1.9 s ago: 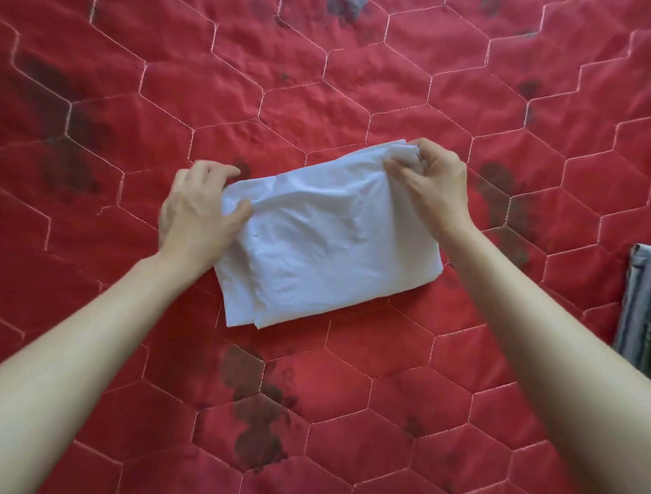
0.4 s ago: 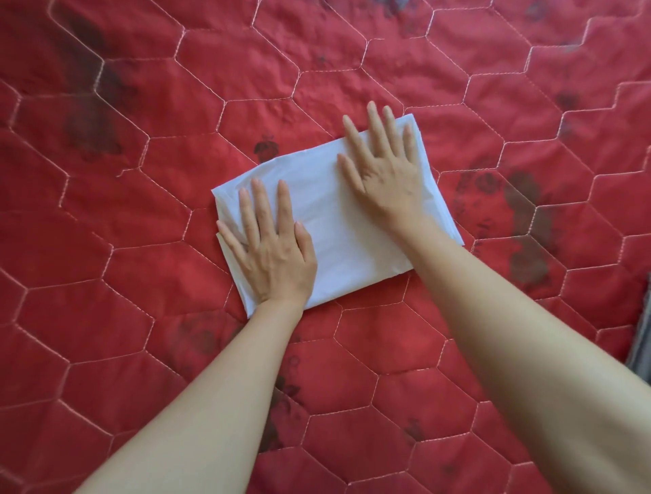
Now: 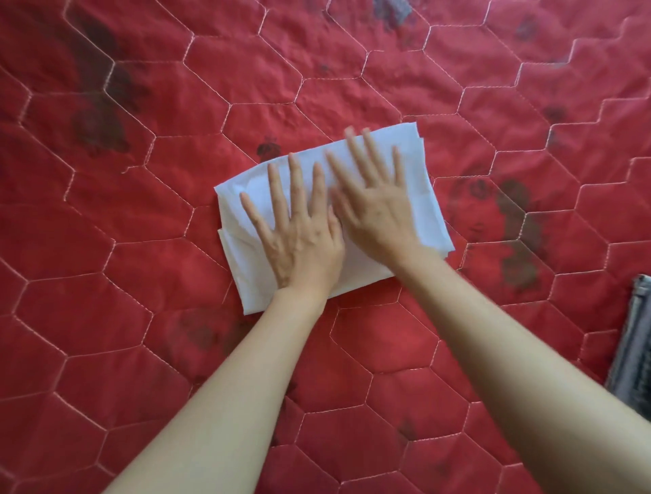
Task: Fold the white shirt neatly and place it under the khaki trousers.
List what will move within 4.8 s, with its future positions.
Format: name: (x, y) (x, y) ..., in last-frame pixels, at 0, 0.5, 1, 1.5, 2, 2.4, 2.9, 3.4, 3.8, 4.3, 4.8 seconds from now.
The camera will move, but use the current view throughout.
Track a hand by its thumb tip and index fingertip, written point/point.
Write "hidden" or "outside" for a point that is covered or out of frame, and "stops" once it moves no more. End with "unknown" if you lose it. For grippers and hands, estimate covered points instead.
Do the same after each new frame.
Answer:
folded white shirt: (334, 219) (332, 220) (320, 301) (353, 345) (561, 317) outside outside outside outside stops
left hand: (320, 208)/(311, 167) (284, 235)/(243, 200) (263, 295)/(233, 256) (303, 317)/(291, 274) (525, 282)/(529, 225) outside outside outside outside outside outside
right hand: (336, 186)/(331, 152) (378, 191)/(400, 153) (374, 295)/(402, 255) (413, 358)/(448, 325) (645, 341)/outside outside outside outside outside outside outside

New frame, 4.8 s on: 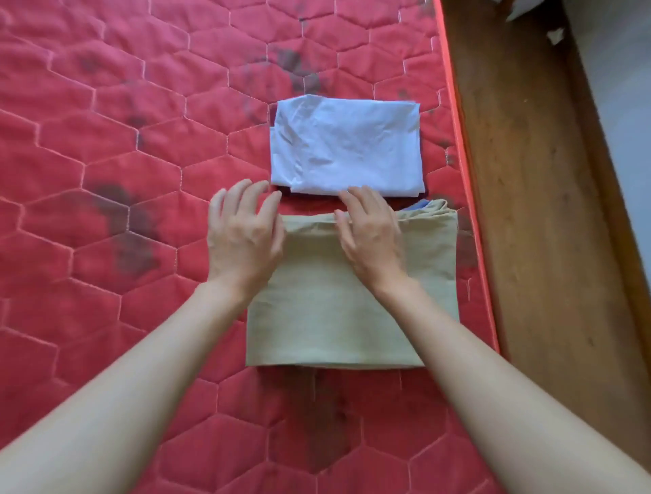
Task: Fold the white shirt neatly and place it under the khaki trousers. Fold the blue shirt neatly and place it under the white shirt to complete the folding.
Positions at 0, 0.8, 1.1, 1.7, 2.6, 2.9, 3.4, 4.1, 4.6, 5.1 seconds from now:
left hand: (272, 215)/(273, 197) outside outside outside outside outside outside outside outside outside
right hand: (342, 212)/(344, 195) outside outside outside outside outside outside outside outside outside

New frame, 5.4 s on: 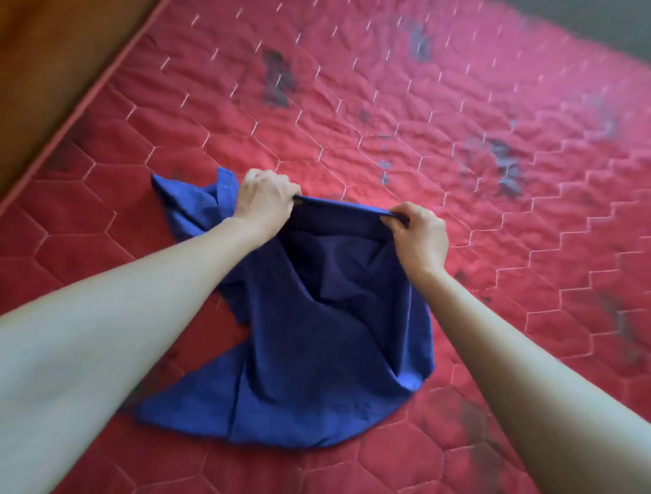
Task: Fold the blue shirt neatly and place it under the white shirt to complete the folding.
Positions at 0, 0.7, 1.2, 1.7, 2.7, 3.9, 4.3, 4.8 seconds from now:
blue short-sleeved shirt: (315, 311) (418, 312) (402, 341) (394, 332) hidden hidden hidden hidden
left hand: (289, 193)/(293, 192) (356, 371)/(348, 373) (371, 387)/(368, 351) (378, 355)/(378, 340) unknown
right hand: (387, 214)/(386, 211) (451, 409)/(455, 403) (425, 412)/(433, 386) (385, 378)/(389, 359) unknown

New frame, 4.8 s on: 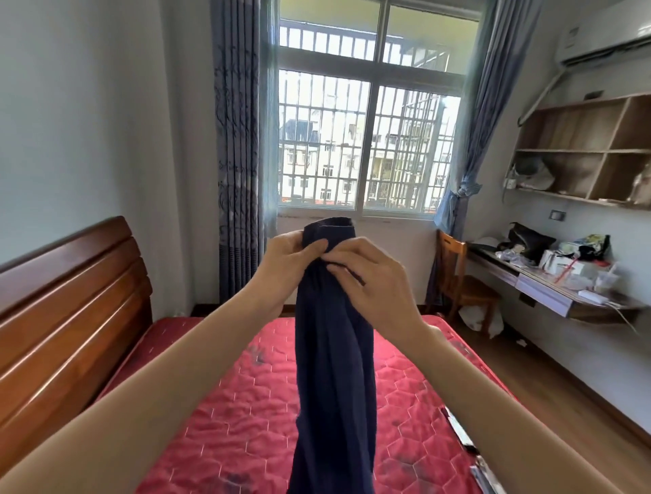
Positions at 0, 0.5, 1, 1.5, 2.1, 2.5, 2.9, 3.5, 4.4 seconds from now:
blue short-sleeved shirt: (336, 372) (303, 391) (299, 405) (306, 400) (326, 393) (333, 391) (300, 397) (292, 490) outside
left hand: (326, 241)/(336, 240) (320, 262)/(335, 259) (309, 253)/(322, 273) (301, 329)/(303, 297) (286, 372)/(301, 364) (325, 365)/(312, 359) (266, 362)/(265, 359) (217, 446)/(218, 423) outside
right hand: (335, 260)/(327, 252) (327, 270)/(329, 254) (307, 274)/(308, 264) (348, 249)/(351, 241) (340, 251)/(346, 246) (333, 259)/(337, 253) (346, 298)/(348, 289) (361, 363)/(364, 358) (316, 463)/(316, 456)

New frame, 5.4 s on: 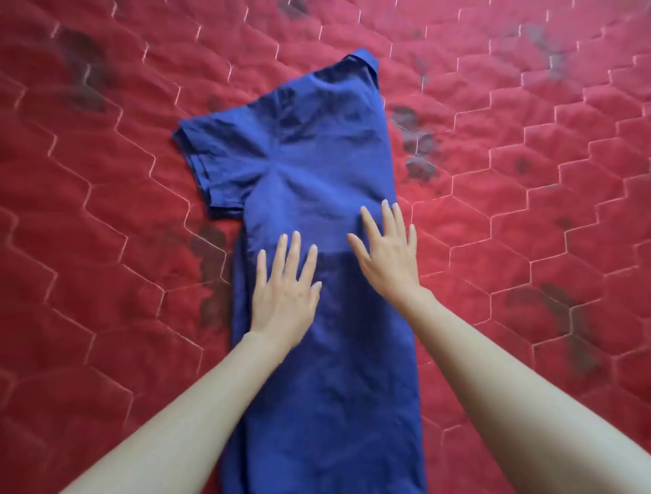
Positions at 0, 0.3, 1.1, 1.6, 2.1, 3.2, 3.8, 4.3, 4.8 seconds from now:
blue short-sleeved shirt: (325, 280) (325, 280) (316, 295) (313, 322) (306, 369) (308, 345) stops
left hand: (313, 290)/(306, 253) (260, 374)/(244, 338) (230, 444)/(220, 444) (225, 476)/(213, 460) outside (295, 372)/(296, 334) (296, 295)/(292, 261) (268, 243)/(259, 211) (193, 197)/(186, 169)
right hand: (353, 237)/(367, 208) (355, 386)/(361, 353) (377, 464)/(409, 441) outside outside (316, 371)/(317, 334) (318, 291)/(318, 258) (327, 245)/(343, 216) (306, 190)/(316, 162)

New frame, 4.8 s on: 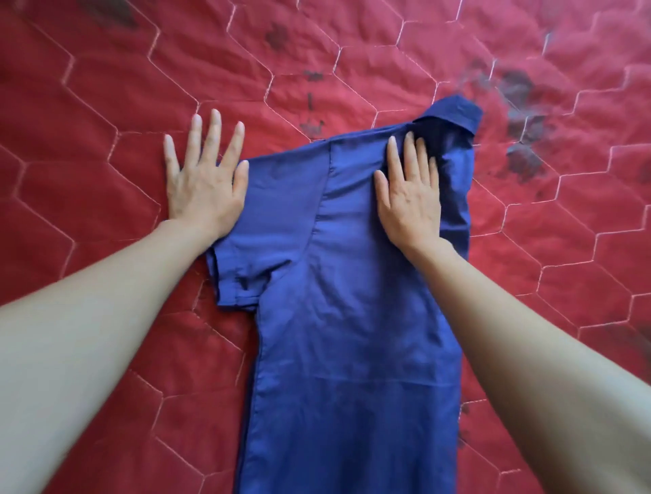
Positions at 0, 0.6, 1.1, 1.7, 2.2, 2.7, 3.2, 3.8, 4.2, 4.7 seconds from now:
blue short-sleeved shirt: (361, 341) (369, 338) (383, 345) (370, 347) (369, 340) (352, 326) (352, 326) (352, 326) (350, 315) (345, 426)
left hand: (242, 164)/(236, 126) (227, 181)/(205, 164) (292, 116)/(282, 94) (332, 308)/(326, 266) (323, 314)/(325, 272) (322, 316)/(328, 274) outside/(307, 472) outside outside outside
right hand: (381, 173)/(398, 138) (237, 285)/(234, 251) (311, 261)/(320, 235) (333, 191)/(356, 159) (283, 146)/(294, 143) (353, 188)/(358, 152) (348, 470)/(350, 426) outside outside outside

